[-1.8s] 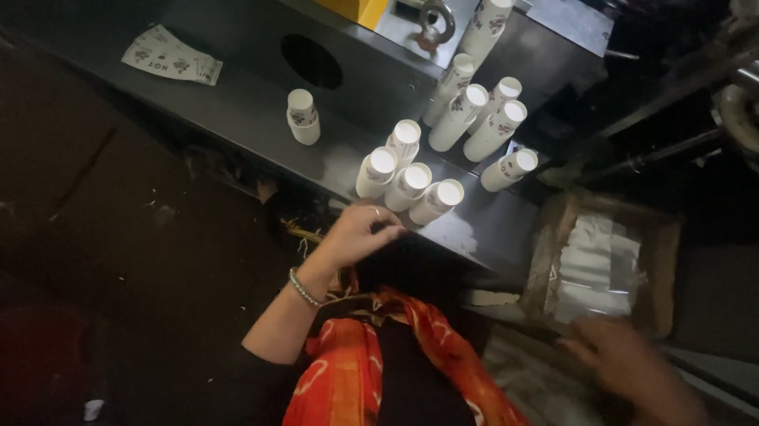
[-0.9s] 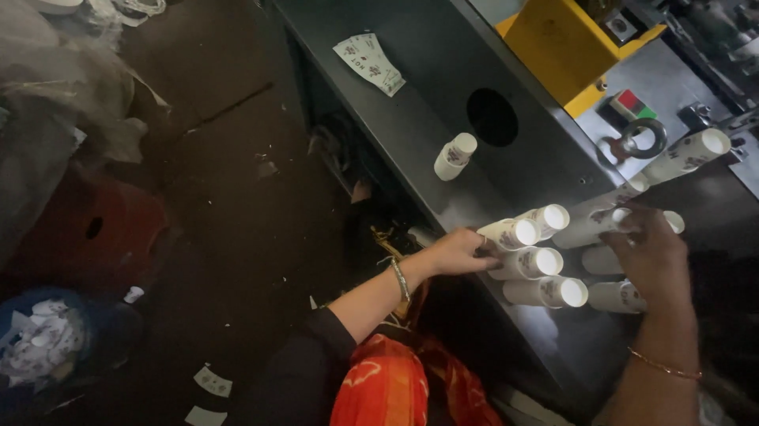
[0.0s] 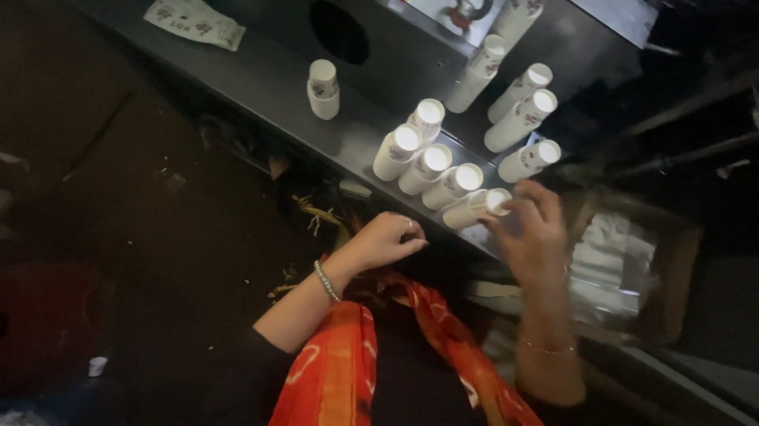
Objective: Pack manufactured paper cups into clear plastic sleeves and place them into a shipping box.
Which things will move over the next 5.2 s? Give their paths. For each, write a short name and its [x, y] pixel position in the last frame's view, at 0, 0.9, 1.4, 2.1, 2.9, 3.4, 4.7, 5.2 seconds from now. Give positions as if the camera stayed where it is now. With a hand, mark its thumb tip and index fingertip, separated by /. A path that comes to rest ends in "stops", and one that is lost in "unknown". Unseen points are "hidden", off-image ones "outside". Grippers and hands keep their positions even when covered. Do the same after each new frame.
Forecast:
tall stack of paper cups: [476, 209] [476, 203] [476, 203] [476, 203] [451, 271] [449, 317] hidden hidden
clear plastic sleeve: hidden [549, 296] [559, 297] [522, 288] [451, 289] [459, 302] hidden hidden
left hand: [423, 244]/[422, 240] [478, 246]/[479, 244] [467, 266]/[483, 258] [465, 285]/[464, 279] [439, 232]/[441, 227] [469, 305]/[475, 275] [440, 389]/[435, 400] [467, 313]/[467, 319]
right hand: [486, 217]/[512, 204] [568, 281]/[562, 277] [484, 271]/[480, 253] [470, 252]/[468, 254] [471, 227]/[474, 220] [525, 245]/[528, 243] outside [442, 315]/[439, 315]

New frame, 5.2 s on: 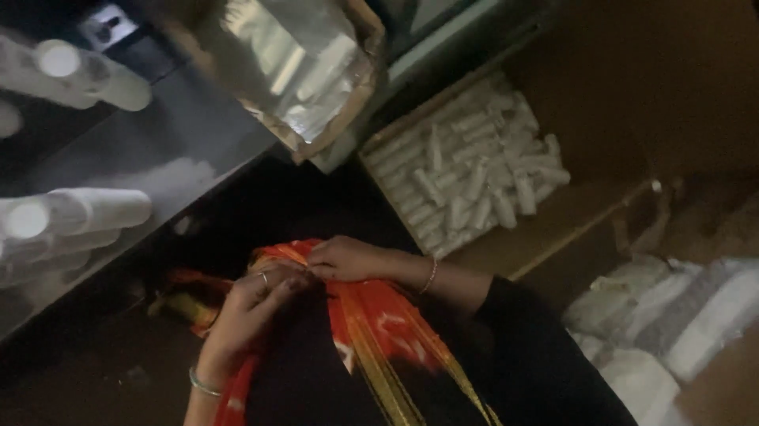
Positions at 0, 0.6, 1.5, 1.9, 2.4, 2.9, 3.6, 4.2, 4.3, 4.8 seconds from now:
tall stack of paper cups: [43, 73] [43, 73] [43, 73] [43, 73] [43, 73] [163, 193] [169, 226] [169, 226] [169, 226] [160, 234]
clear plastic sleeve: hidden [296, 79] [274, 226] [240, 248] [253, 268] [253, 275] [264, 254] [244, 231] [248, 229] [259, 221]
small bunch of nested paper cups: hidden hidden hidden hidden hidden hidden [135, 105] [110, 186] [132, 232] [147, 225]
left hand: [286, 286]/[298, 283] outside [226, 228]/[228, 212] [197, 249]/[211, 250] [209, 266]/[216, 257] [216, 286]/[218, 268] [216, 269]/[220, 249] [217, 253]/[218, 235] [224, 244]/[221, 227] [230, 230]/[228, 225]
right hand: [314, 275]/[317, 273] [289, 104]/[286, 92] [296, 209]/[294, 203] [261, 244]/[259, 240] [130, 167]/[110, 152] [164, 202]/[154, 179] [150, 118]/[132, 101] [109, 204]/[103, 193] [134, 247]/[121, 241] [155, 232]/[140, 233]

